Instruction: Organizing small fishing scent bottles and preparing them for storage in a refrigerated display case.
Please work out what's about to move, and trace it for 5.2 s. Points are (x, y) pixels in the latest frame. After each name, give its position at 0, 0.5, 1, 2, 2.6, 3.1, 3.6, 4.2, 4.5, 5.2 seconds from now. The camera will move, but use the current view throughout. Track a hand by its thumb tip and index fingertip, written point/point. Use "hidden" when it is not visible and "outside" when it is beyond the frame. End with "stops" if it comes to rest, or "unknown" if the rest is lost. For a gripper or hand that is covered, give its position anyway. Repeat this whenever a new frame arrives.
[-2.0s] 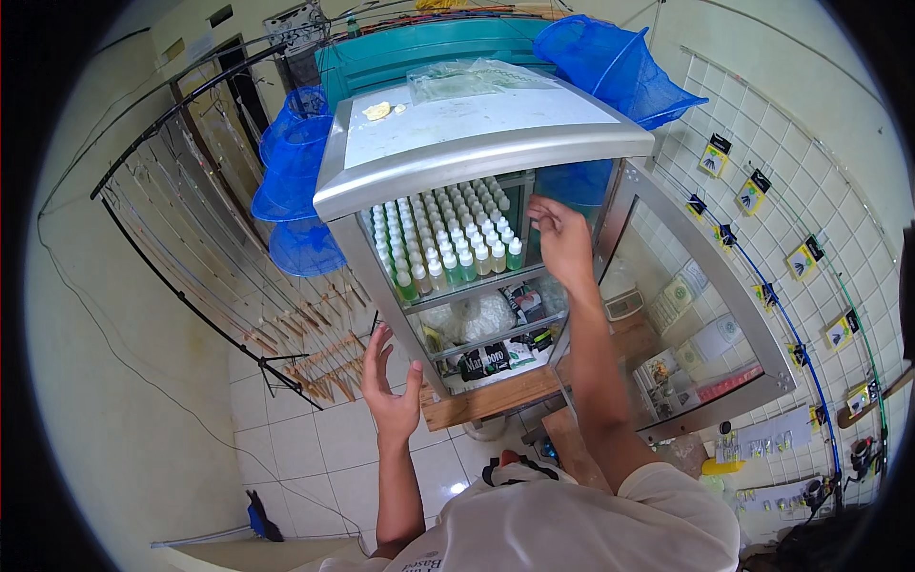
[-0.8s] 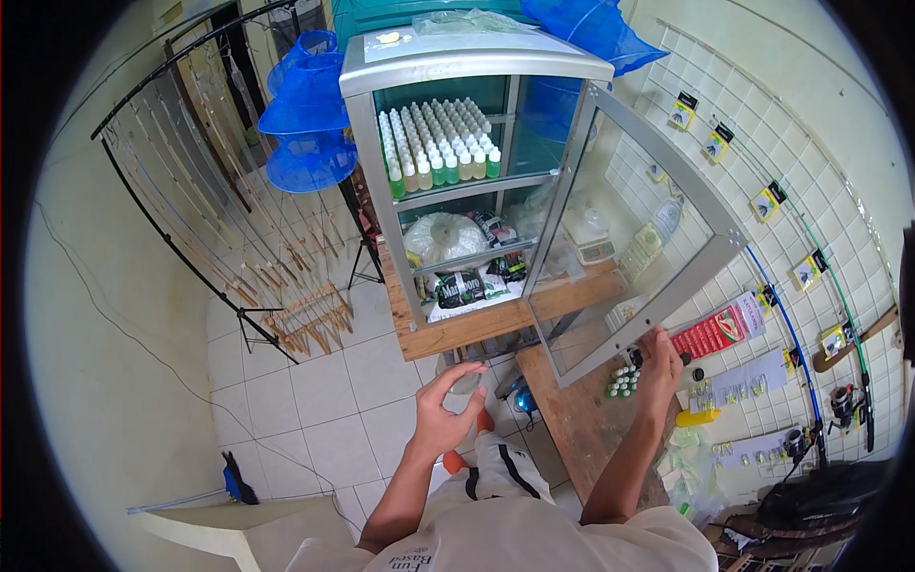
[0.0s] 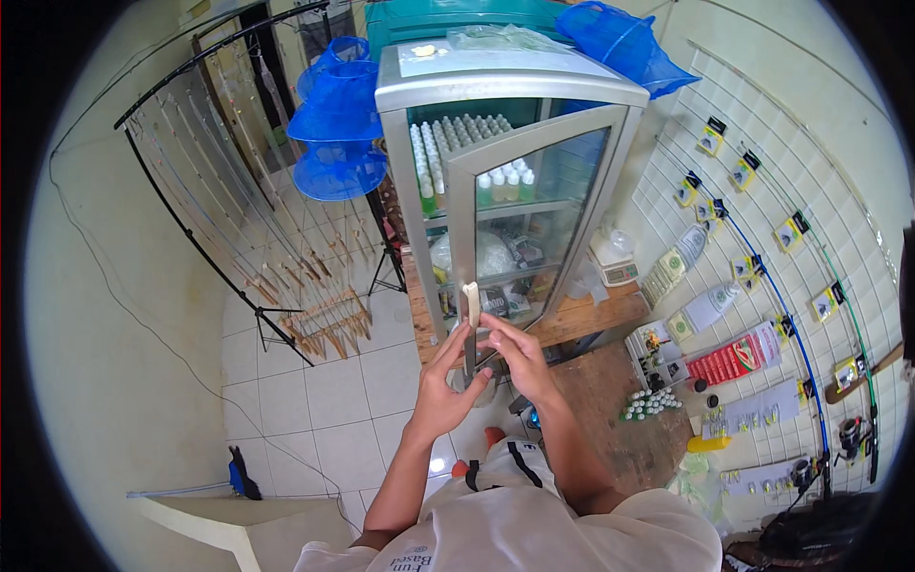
aluminium-framed glass cabinet door: (523, 236) (511, 217) (499, 230) stops
small green scent bottle with white cap: hidden hidden hidden hidden hidden (638, 414) (634, 455) (620, 460) (606, 431) (474, 391)
left hand: (485, 372)/(470, 327) (472, 349)/(447, 302) (507, 417)/(503, 388) (620, 465)/(624, 449) (638, 439)/(643, 424) (641, 418)/(647, 411) (627, 458)/(638, 446) (613, 470)/(616, 456) (602, 444)/(606, 426) (482, 405)/(474, 386)
right hand: (493, 335)/(481, 316) (460, 319)/(455, 294) (528, 412)/(522, 403) (621, 458)/(618, 452) (644, 435)/(649, 424) (639, 418)/(640, 409) (632, 460)/(635, 450) (620, 465)/(623, 454) (611, 438)/(613, 425) (505, 320)/(501, 298)

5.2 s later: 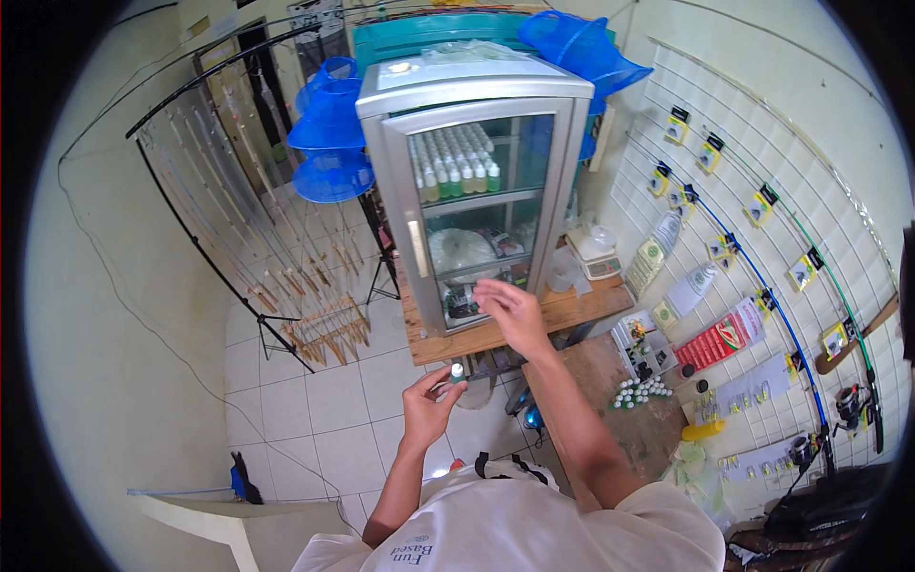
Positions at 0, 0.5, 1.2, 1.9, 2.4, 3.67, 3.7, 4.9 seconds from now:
aluminium-framed glass cabinet door: (476, 220) (483, 215) (597, 239) (622, 231) stops
small green scent bottle with white cap: (457, 375) (432, 381) (458, 371) (469, 385) (457, 346) (495, 171) (495, 171) hidden
left hand: (463, 386)/(456, 368) (437, 392)/(429, 376) (463, 382)/(453, 365) (473, 395)/(468, 377) (457, 358)/(449, 339) (410, 283)/(387, 255) (410, 283)/(388, 254) (450, 343)/(444, 325)
right hand: (480, 303)/(478, 284) (423, 279)/(430, 254) (608, 344)/(614, 326) (568, 356)/(568, 348) (457, 351)/(459, 335) (503, 178)/(506, 165) (505, 178)/(508, 164) (553, 312)/(554, 297)

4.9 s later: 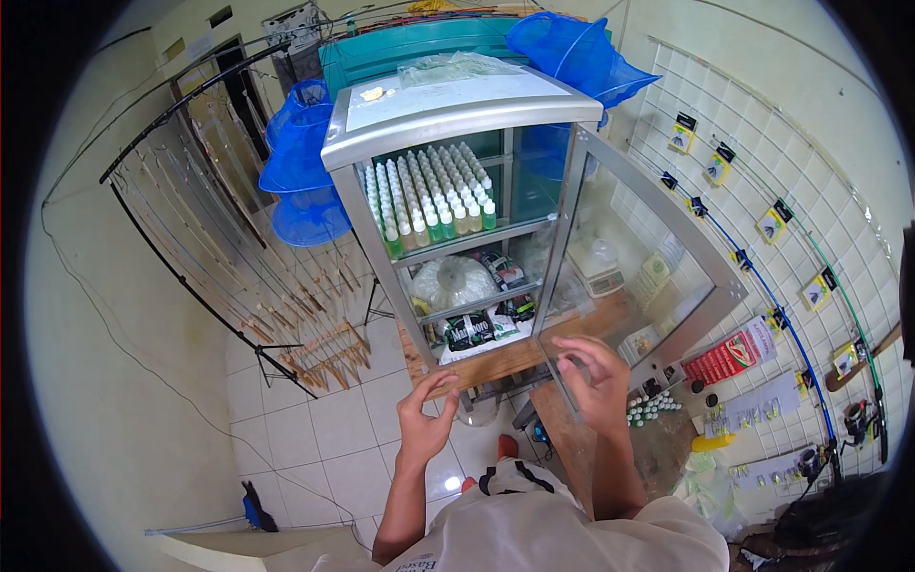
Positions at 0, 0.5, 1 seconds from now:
aluminium-framed glass cabinet door: (638, 267) (636, 275) (575, 284)
left hand: (455, 391)/(447, 373) (497, 435)/(494, 413) (505, 429)/(506, 410)
right hand: (564, 360)/(564, 343) (648, 386)/(649, 365) (576, 404)/(571, 381)

